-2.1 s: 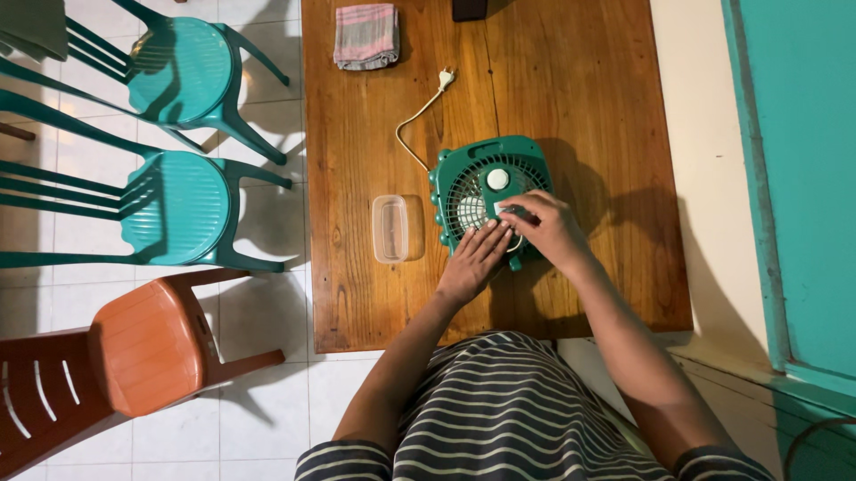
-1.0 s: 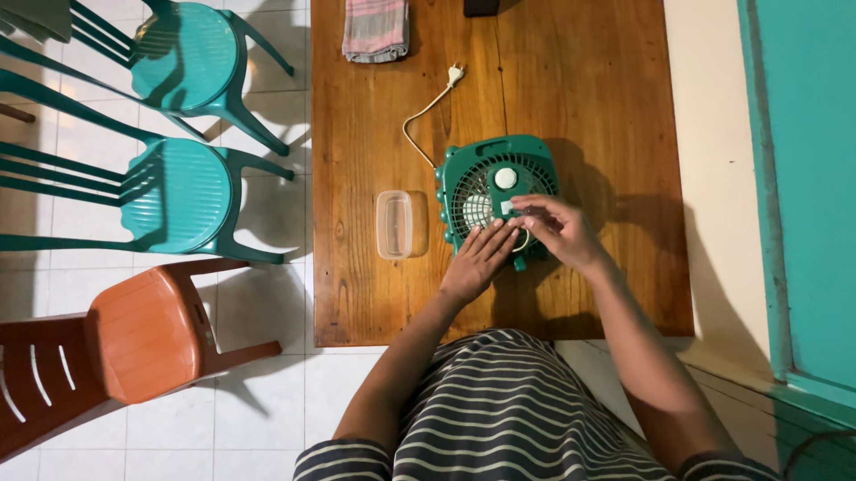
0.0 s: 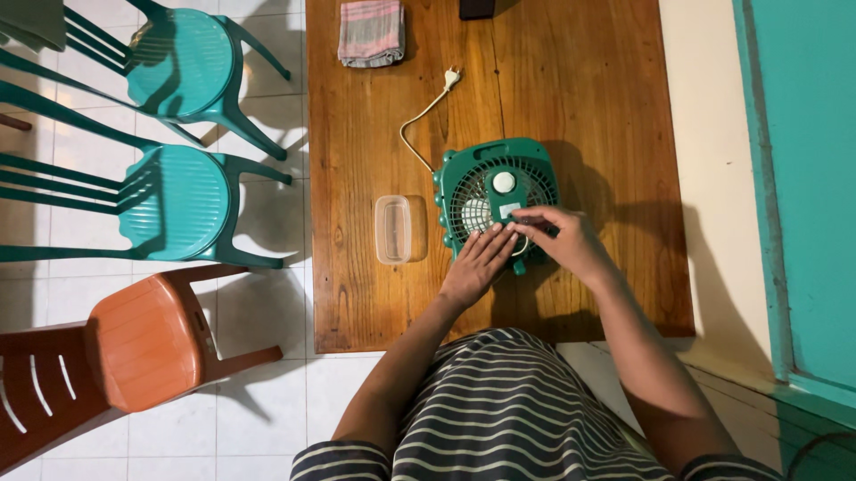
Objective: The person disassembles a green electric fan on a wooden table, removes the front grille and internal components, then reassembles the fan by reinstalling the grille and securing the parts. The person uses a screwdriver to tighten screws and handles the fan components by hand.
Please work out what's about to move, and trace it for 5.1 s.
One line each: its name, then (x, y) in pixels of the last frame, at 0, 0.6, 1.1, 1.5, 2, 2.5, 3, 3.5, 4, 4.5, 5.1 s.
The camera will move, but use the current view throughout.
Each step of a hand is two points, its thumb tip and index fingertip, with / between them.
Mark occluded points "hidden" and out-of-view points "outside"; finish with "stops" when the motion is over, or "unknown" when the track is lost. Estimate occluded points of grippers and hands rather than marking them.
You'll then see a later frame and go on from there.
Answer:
dark-handled screwdriver: (530, 220) (525, 225) (524, 214) (527, 215) (530, 217) (527, 225) (525, 221) (531, 224) (522, 224) (528, 228) (575, 160)
right hand: (519, 229)/(518, 214) (516, 231)/(509, 213) (510, 222)/(517, 210) (518, 225)/(513, 212) (515, 222)/(527, 213) (515, 233)/(510, 218) (513, 225)/(515, 212) (519, 232)/(516, 217) (506, 231)/(504, 214) (513, 235)/(518, 219) (572, 166)/(574, 151)

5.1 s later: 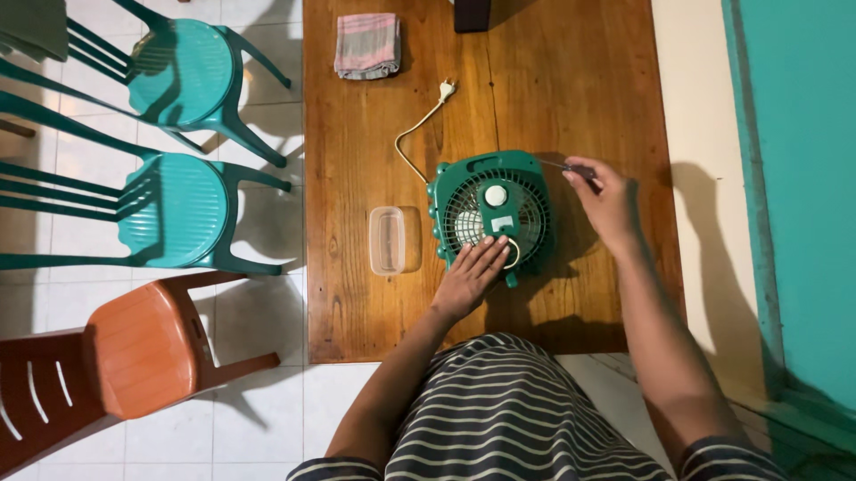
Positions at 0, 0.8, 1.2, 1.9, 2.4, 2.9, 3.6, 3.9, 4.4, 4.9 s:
dark-handled screwdriver: (570, 168) (558, 169) (555, 161) (554, 173) (550, 164) (550, 175) (552, 172) (555, 172) (556, 167) (560, 167)
right hand: (567, 175)/(568, 159) (551, 171)/(553, 158) (546, 164)/(543, 150) (544, 175)/(544, 160) (539, 166)/(544, 155) (548, 180)/(545, 166) (545, 179)/(540, 163) (543, 172)/(552, 164) (549, 172)/(547, 157) (551, 168)/(550, 157)

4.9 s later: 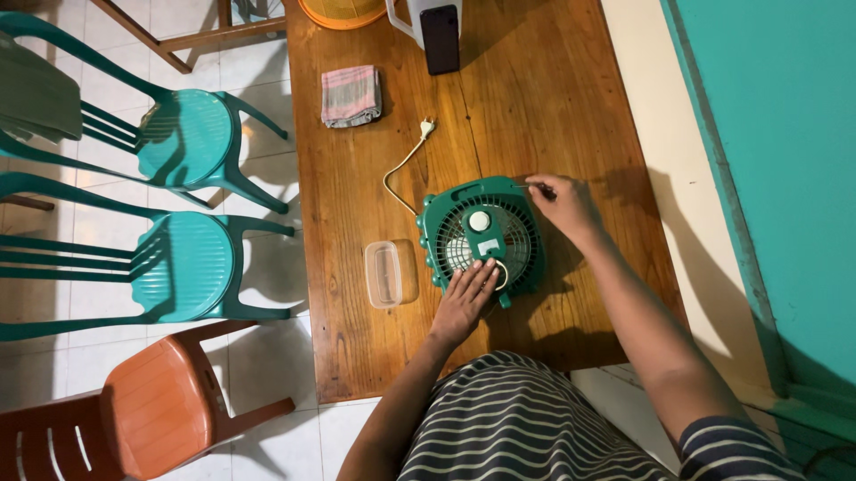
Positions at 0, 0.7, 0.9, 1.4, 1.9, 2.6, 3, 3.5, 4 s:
dark-handled screwdriver: (539, 188) (539, 187) (538, 192) (541, 193) (519, 187) (460, 197) (456, 198) (448, 202) (448, 204)
left hand: (473, 302)/(496, 270) (473, 301)/(497, 269) (476, 301)/(497, 269) (473, 299)/(495, 269) (475, 294)/(469, 265) (439, 255)/(432, 242) stops
right hand: (531, 190)/(529, 180) (529, 191)/(528, 181) (532, 197)/(526, 183) (528, 186)/(548, 201) (521, 191)/(520, 180) (456, 201)/(454, 192) (453, 201)/(451, 192) (435, 202)/(457, 200) (443, 209)/(440, 198)

